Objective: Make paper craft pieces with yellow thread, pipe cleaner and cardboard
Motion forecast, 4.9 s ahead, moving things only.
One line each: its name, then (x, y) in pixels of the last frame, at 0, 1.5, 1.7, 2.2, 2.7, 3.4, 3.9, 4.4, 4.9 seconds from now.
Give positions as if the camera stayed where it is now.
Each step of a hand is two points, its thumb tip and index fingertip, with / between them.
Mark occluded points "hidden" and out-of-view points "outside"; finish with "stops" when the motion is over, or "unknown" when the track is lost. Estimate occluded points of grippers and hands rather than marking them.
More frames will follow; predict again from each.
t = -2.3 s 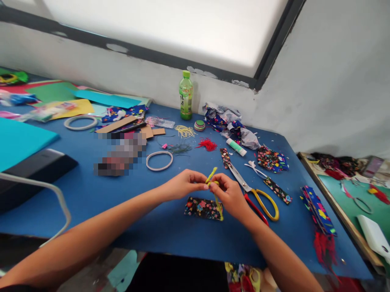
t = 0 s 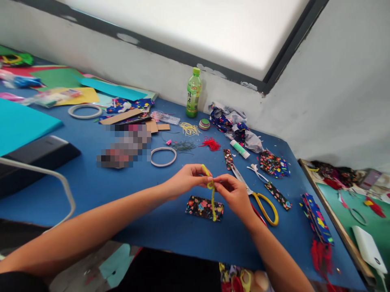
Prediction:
yellow pipe cleaner: (211, 184) (217, 178) (219, 177) (214, 182) (216, 179) (214, 178) (214, 175) (213, 184) (214, 181)
left hand: (216, 180)/(212, 180) (209, 167)/(205, 156) (205, 162)/(204, 153) (213, 184)/(215, 183) (215, 183)/(214, 183) (219, 187)/(212, 184) (217, 181)/(212, 177) (208, 188)/(212, 190) (215, 186)/(208, 193)
right hand: (214, 184)/(213, 183) (219, 181)/(221, 181) (222, 179)/(223, 179) (216, 182)/(217, 176) (221, 179)/(218, 178) (216, 182)/(210, 181) (216, 184)/(215, 184) (215, 187)/(212, 191) (222, 182)/(220, 187)

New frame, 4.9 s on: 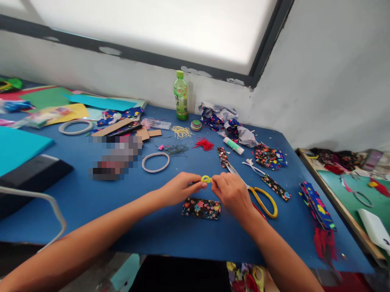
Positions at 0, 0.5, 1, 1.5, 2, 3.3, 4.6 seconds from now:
yellow pipe cleaner: (206, 179) (207, 179) (204, 177) (204, 175) (204, 182) (199, 174) (207, 177)
left hand: (207, 184)/(202, 193) (205, 183)/(204, 191) (207, 185)/(207, 182) (202, 176)/(201, 177) (206, 184)/(206, 186) (204, 176)/(198, 179) (205, 174)/(205, 179)
right hand: (213, 180)/(212, 185) (212, 180)/(210, 183) (208, 181)/(206, 184) (211, 176)/(205, 185) (207, 177)/(208, 172) (207, 190)/(201, 190) (213, 175)/(211, 173)

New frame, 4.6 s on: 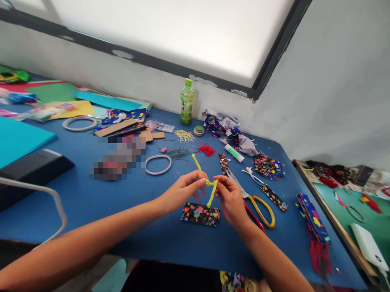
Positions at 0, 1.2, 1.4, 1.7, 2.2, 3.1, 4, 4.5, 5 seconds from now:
yellow pipe cleaner: (210, 183) (210, 185) (209, 185) (208, 189) (209, 197) (211, 193) (213, 188) (207, 185) (206, 183)
left hand: (209, 180)/(207, 184) (208, 183)/(208, 190) (209, 190)/(209, 190) (207, 187)/(204, 178) (209, 191)/(204, 185) (211, 196)/(206, 189) (207, 192)/(206, 190) (209, 188)/(207, 178) (208, 184)/(205, 176)
right hand: (215, 181)/(214, 179) (217, 183)/(209, 185) (209, 186)/(207, 187) (209, 187)/(209, 193) (208, 194)/(210, 202) (213, 187)/(213, 194) (215, 183)/(217, 177) (215, 194)/(207, 189) (216, 195)/(214, 180)

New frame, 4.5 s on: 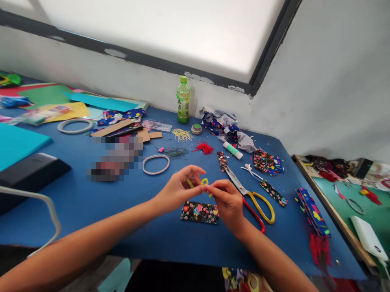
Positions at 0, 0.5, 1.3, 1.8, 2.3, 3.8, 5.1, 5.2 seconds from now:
left hand: (207, 186)/(205, 176) (206, 182)/(203, 174) (205, 190)/(205, 182) (210, 195)/(211, 187) (205, 179)/(201, 172) (210, 190)/(204, 185) (207, 184)/(204, 179) (208, 184)/(203, 179)
right hand: (213, 192)/(205, 187) (214, 192)/(211, 178) (206, 191)/(211, 194) (208, 194)/(209, 193) (208, 192)/(203, 189) (211, 186)/(208, 184) (207, 188)/(203, 188) (205, 191)/(201, 187)

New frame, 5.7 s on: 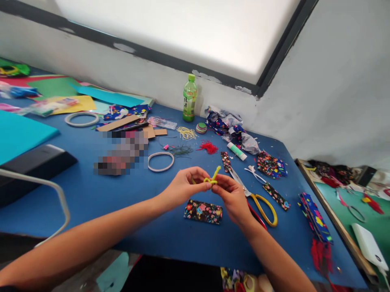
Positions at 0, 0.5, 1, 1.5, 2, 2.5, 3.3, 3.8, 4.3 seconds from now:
yellow pipe cleaner: (213, 180) (216, 185) (214, 189) (212, 189) (211, 184) (217, 180) (214, 180) (212, 182) (211, 185)
left hand: (215, 185)/(209, 180) (215, 187)/(209, 181) (217, 191)/(211, 188) (215, 189)/(210, 189) (215, 187)/(209, 180) (213, 186)/(194, 147) (213, 185)/(209, 186) (213, 184)/(212, 185) (213, 183)/(211, 188)
right hand: (212, 187)/(214, 176) (218, 186)/(217, 175) (213, 185)/(214, 184) (213, 184)/(214, 184) (211, 185)/(211, 181) (221, 176)/(219, 178) (216, 181)/(217, 180) (214, 183)/(215, 181) (211, 186)/(213, 183)

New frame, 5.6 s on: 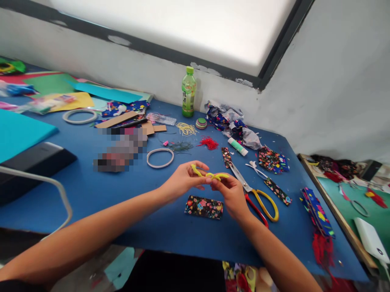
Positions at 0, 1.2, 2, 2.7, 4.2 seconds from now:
yellow pipe cleaner: (211, 175) (206, 183) (210, 192) (207, 175) (211, 187)
left hand: (214, 179)/(208, 171) (214, 186)/(213, 188) (209, 192)/(212, 186) (209, 170)/(209, 170) (213, 179)/(210, 177)
right hand: (212, 180)/(213, 177) (207, 192)/(211, 194) (209, 197)/(212, 187) (203, 194)/(207, 182) (212, 179)/(211, 181)

